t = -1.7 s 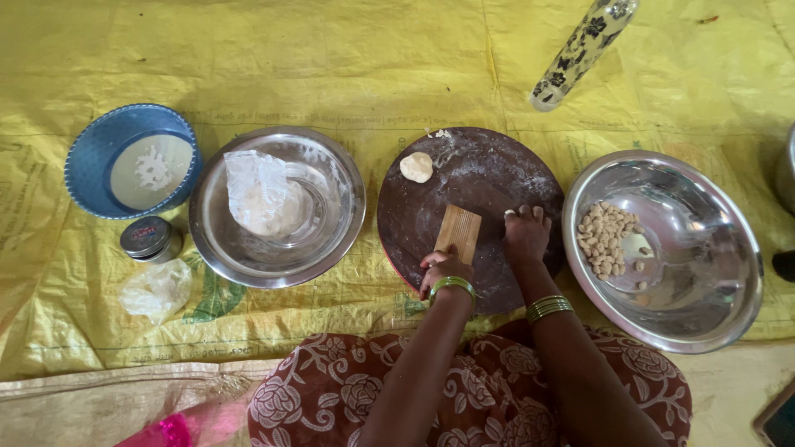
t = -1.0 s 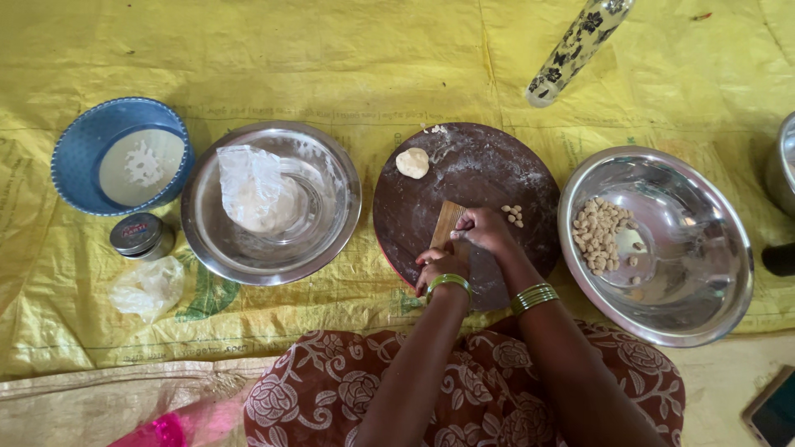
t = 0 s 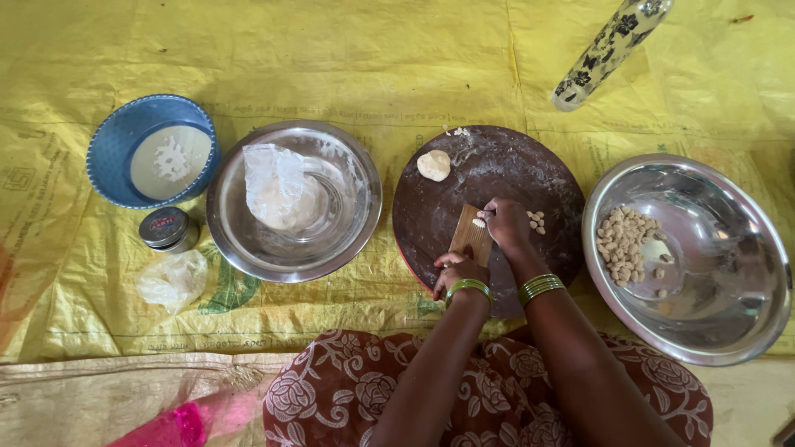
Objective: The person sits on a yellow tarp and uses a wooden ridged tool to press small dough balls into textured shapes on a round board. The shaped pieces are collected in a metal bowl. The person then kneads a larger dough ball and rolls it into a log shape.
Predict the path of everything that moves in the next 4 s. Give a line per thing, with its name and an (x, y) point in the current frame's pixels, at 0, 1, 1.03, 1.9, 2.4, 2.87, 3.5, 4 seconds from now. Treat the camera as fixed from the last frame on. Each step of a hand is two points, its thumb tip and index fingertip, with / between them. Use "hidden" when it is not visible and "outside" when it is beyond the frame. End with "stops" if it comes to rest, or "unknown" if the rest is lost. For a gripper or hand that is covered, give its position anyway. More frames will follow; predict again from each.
right hand: (480, 214)/(487, 212) (619, 219)/(630, 214) (607, 215)/(613, 211) (479, 224)/(482, 218) (472, 236)/(478, 230) (475, 227)/(487, 220) (495, 211)/(499, 209) (484, 215)/(489, 211)

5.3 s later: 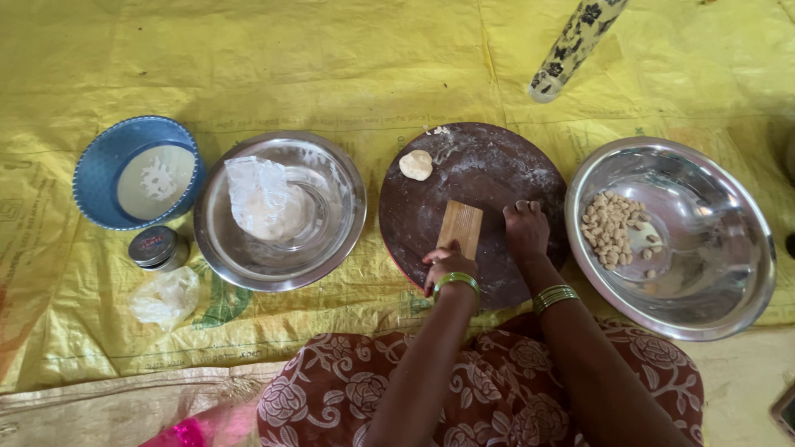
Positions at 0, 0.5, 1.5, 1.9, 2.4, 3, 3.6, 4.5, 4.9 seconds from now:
wooden ridged tool: (458, 235) (453, 215) (450, 225) (450, 228) (450, 225) (449, 221) (448, 224) (445, 230) (445, 235)
left hand: (445, 292)/(458, 251) (450, 247)/(446, 215) (460, 256)/(462, 219) (461, 255)/(461, 220) (460, 256)/(460, 220) (464, 248)/(460, 218) (461, 251)/(465, 215) (464, 262)/(463, 237) (473, 254)/(463, 228)
right hand: (513, 218)/(509, 212) (510, 222)/(507, 219) (475, 222)/(467, 214) (469, 224)/(468, 217) (467, 221)/(469, 215) (468, 215)/(469, 210) (472, 214)/(470, 205) (464, 196)/(470, 195) (462, 212)/(461, 205)

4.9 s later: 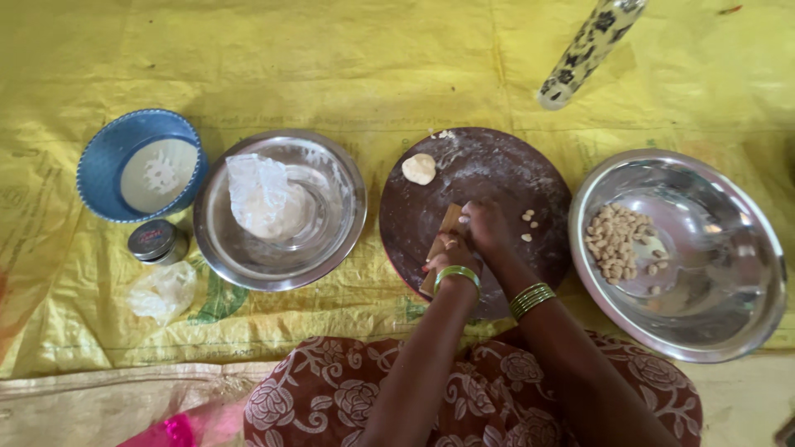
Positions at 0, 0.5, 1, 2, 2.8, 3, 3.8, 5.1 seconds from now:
wooden ridged tool: (447, 241) (458, 244) (460, 247) (462, 246) (457, 246) (457, 246) (457, 244) (465, 246)
small dough pieces: hidden hidden hidden (489, 258) (476, 229) (477, 235) (477, 231) (490, 217)
left hand: (474, 262)/(466, 235) (462, 282)/(468, 250) (464, 284)/(467, 247) (464, 285)/(471, 257) (465, 284)/(475, 252) (464, 285)/(474, 244) (466, 282)/(474, 258) (466, 287)/(473, 257)
right hand: (466, 218)/(466, 211) (589, 195)/(590, 197) (530, 239)/(523, 226) (496, 256)/(491, 249) (480, 235)/(474, 226) (485, 238)/(476, 230) (476, 231)/(486, 222) (485, 214)/(496, 213)

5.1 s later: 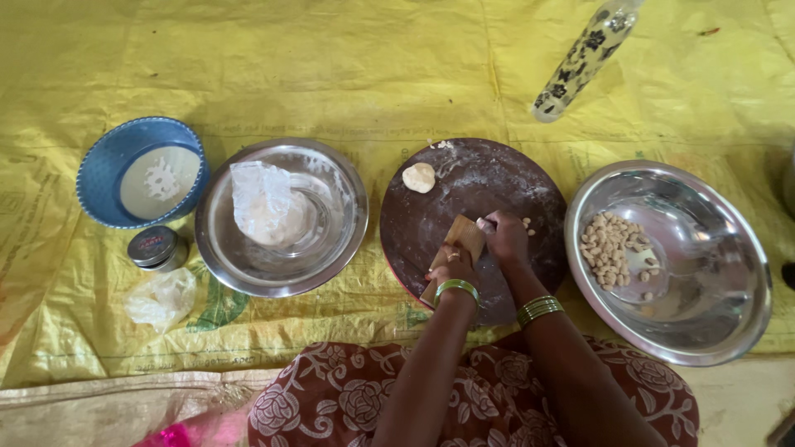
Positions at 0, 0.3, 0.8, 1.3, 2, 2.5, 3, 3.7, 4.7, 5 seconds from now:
right hand: (478, 221)/(488, 219) (601, 202)/(622, 202) (521, 239)/(525, 230) (471, 240)/(473, 231) (469, 236)/(477, 229) (482, 225)/(486, 220) (474, 231)/(478, 225) (538, 222)/(537, 212) (520, 249)/(520, 235) (517, 244)/(515, 240)

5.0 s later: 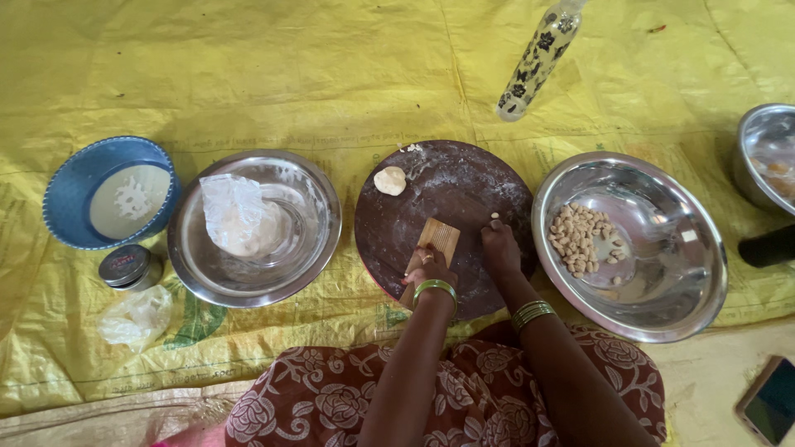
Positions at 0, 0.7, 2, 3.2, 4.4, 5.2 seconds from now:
small dough pieces: (494, 225) (442, 239) (442, 243) (445, 231) hidden hidden
small dough ball: (494, 216) (494, 216) (494, 216) (494, 216) hidden (439, 237)
left hand: (433, 301)/(445, 274) (438, 294)/(444, 267) (437, 300)/(439, 258) (435, 289)/(438, 256) (434, 288)/(428, 243) (433, 284)/(429, 243)
right hand: (489, 239)/(487, 236) (442, 248)/(443, 239) (440, 243)/(448, 237) (445, 225)/(453, 226) (486, 230)/(486, 220) (438, 242)/(439, 233)

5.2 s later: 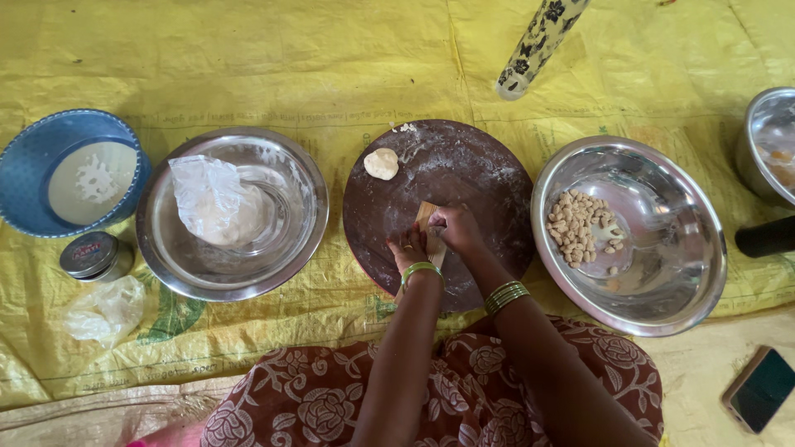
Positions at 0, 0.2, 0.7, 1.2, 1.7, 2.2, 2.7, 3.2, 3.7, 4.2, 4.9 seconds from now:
wooden ridged tool: (427, 242) (427, 242) (431, 242) (429, 241) (428, 237) (424, 241) (427, 243) (429, 256) (409, 273) (411, 279) (414, 282)
small dough ball: (434, 226) (435, 226) (436, 220) (438, 217) (433, 215) (448, 206) hidden hidden hidden hidden hidden
left hand: (425, 274)/(421, 230) (427, 266)/(422, 230) (425, 263)/(423, 231) (407, 272)/(423, 233) (432, 251)/(422, 228) (433, 252)/(422, 233) (420, 268)/(419, 237) (433, 298)/(442, 276) (433, 313)/(425, 285) (446, 319)/(442, 293) (450, 328)/(449, 309)
right hand: (432, 230)/(433, 221) (433, 227)/(437, 215) (442, 212)/(442, 206) (443, 202)/(445, 202) (428, 216)/(441, 205) (448, 204)/(445, 206) (454, 246)/(450, 248) (457, 287)/(458, 281) (473, 291)/(472, 283) (639, 262)/(704, 271) (679, 306)/(674, 307)

